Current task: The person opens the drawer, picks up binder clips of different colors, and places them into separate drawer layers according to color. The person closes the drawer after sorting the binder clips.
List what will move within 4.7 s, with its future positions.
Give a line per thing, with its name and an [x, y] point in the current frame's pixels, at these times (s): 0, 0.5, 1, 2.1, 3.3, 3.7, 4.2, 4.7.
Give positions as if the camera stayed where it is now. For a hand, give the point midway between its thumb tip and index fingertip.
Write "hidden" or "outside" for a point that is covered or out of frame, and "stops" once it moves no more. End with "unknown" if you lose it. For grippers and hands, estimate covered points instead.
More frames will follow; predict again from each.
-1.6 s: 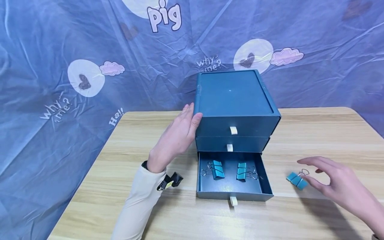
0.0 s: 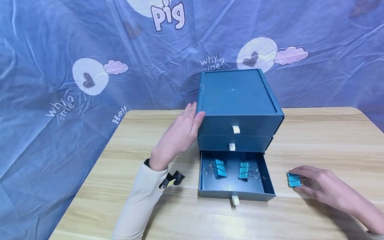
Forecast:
teal binder clip: [295, 180] [296, 171] [297, 165] [256, 166] [230, 177] [228, 180] stops
right hand: [299, 183] [300, 175] [303, 168] [258, 168] [232, 179] stops

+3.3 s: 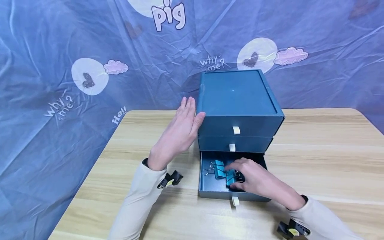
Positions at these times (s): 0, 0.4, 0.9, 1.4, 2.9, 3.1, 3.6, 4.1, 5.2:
right hand: [232, 180] [231, 181] [232, 180] [231, 182] [232, 215] [233, 207] [229, 204] [229, 203] [229, 193]

